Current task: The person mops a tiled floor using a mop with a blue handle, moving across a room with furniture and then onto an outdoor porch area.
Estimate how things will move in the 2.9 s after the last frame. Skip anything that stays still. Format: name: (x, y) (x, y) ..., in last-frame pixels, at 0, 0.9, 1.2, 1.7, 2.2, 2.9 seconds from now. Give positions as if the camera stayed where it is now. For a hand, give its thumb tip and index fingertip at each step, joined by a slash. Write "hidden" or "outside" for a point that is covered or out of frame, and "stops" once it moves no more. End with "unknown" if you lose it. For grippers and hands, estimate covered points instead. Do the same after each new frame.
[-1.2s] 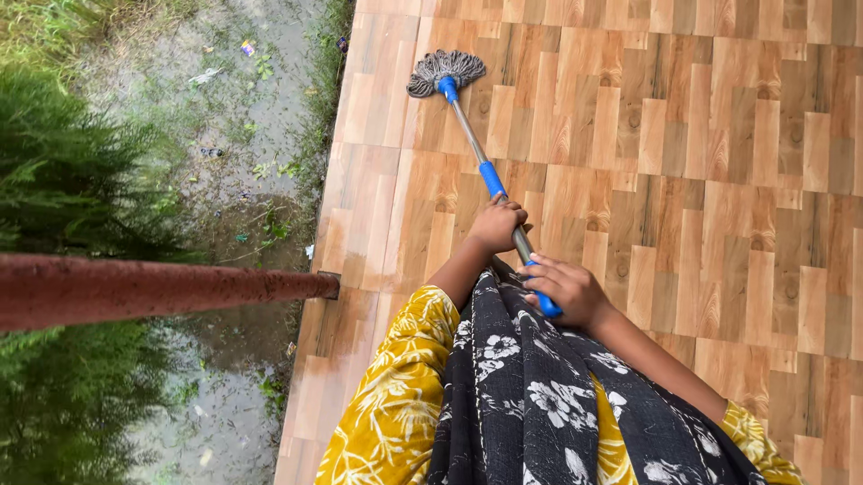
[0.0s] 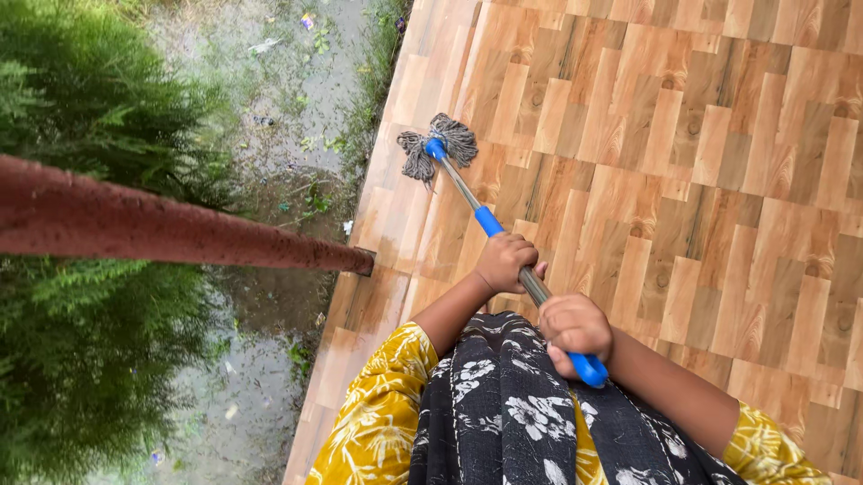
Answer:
string mop with blue handle: (485, 218) (706, 144) (862, 130) outside outside outside
left hand: (543, 263)/(526, 264) (721, 208)/(712, 199) (831, 221)/(819, 205) outside/(858, 162) (814, 106)/(824, 100) outside/(853, 122)
right hand: (549, 345)/(560, 347) (794, 235)/(795, 254) outside outside (810, 127)/(824, 121) outside

